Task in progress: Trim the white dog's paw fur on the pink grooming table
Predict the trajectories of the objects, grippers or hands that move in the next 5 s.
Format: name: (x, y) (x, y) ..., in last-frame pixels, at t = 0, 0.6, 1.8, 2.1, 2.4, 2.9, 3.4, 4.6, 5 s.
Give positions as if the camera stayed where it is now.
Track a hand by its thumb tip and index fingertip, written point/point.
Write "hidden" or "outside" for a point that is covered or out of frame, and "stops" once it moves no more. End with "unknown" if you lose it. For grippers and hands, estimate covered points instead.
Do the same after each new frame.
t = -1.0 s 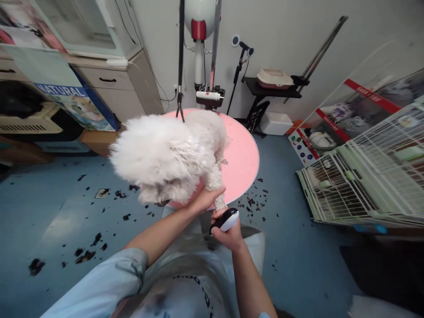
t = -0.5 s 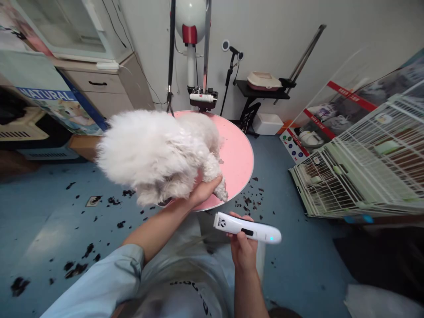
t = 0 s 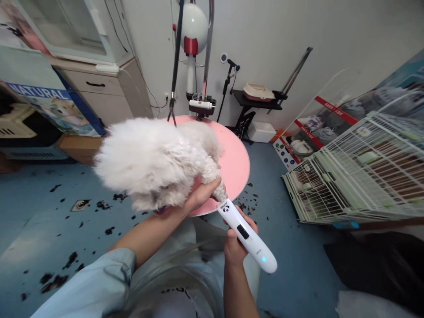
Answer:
white electric pet clipper: (247, 236) (247, 233) (237, 240) (234, 239) (228, 238) (229, 242) (229, 243) (238, 236) (237, 228)
left hand: (222, 175)/(222, 189) (222, 176)/(227, 190) (222, 171)/(231, 188) (223, 172)/(231, 189) (222, 171)/(231, 187) (221, 169)/(232, 184) (221, 170)/(231, 184) (222, 169)/(234, 181) (222, 165)/(231, 179)
right hand: (231, 231)/(245, 219) (231, 225)/(245, 216) (220, 228)/(239, 220) (218, 227)/(237, 220) (214, 229)/(230, 221) (214, 226)/(232, 221) (212, 228)/(230, 220) (219, 228)/(232, 218) (220, 222)/(235, 211)

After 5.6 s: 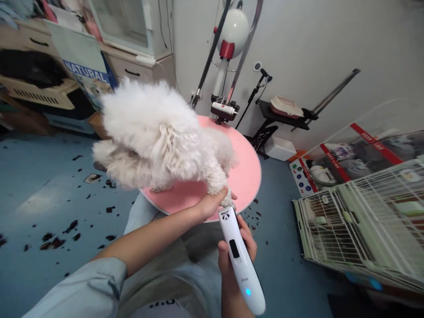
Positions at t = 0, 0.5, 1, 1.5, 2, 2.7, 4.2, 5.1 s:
white electric pet clipper: (240, 259) (247, 251) (246, 237) (245, 234) (244, 233) (243, 240) (244, 273) (245, 283)
left hand: (229, 183)/(236, 198) (221, 187)/(227, 201) (222, 192)/(226, 204) (220, 193)/(225, 205) (217, 194)/(225, 204) (216, 194)/(224, 202) (220, 195)/(230, 201) (221, 195)/(229, 199)
right hand: (220, 241)/(238, 229) (231, 239)/(239, 228) (239, 230)/(241, 221) (243, 230)/(239, 219) (242, 226)/(236, 218) (241, 234)/(236, 224) (230, 255)/(244, 243) (236, 259)/(243, 249)

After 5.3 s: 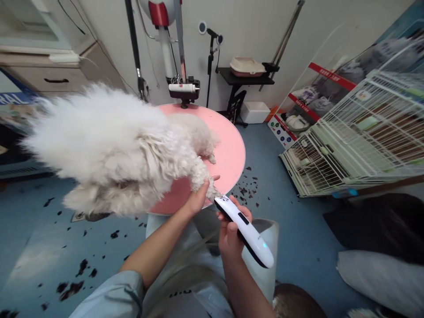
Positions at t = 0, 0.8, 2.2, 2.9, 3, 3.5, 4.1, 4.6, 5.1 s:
white electric pet clipper: (244, 231) (246, 235) (244, 212) (245, 217) (244, 218) (252, 221) (250, 208) (252, 214) (245, 212)
right hand: (235, 224)/(238, 210) (224, 225)/(235, 212) (235, 212)/(237, 201) (229, 217)/(237, 203) (227, 217)/(237, 204) (231, 213)/(244, 204) (244, 202)/(242, 195) (243, 207)/(243, 199) (235, 208)/(237, 197)

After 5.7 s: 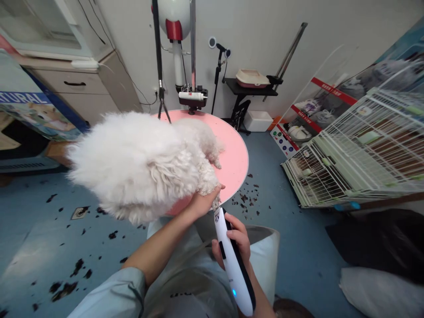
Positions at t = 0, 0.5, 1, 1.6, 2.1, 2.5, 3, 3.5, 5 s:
white electric pet clipper: (234, 261) (247, 229) (250, 232) (248, 245) (239, 248) (239, 248) (245, 242) (262, 235) (253, 233)
right hand: (216, 241)/(228, 235) (225, 226)/(230, 210) (230, 225)/(242, 212) (226, 231)/(241, 219) (219, 235)/(237, 226) (220, 234)/(239, 226) (221, 229)/(233, 214) (240, 229)/(253, 214) (248, 229)/(246, 214)

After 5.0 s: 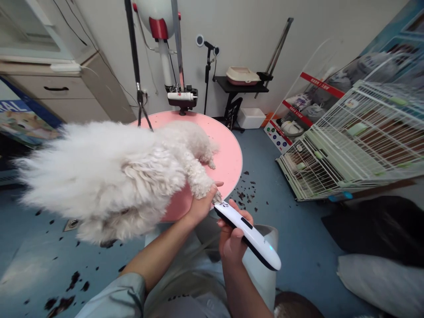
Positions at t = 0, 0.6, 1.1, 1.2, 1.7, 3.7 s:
white electric pet clipper: (247, 235) (241, 240) (242, 238) (246, 241) (229, 240) (228, 245)
right hand: (241, 232)/(240, 215) (231, 235)/(236, 213) (236, 238)/(238, 215) (237, 237)/(238, 216) (217, 248)/(236, 215) (211, 229)/(219, 219)

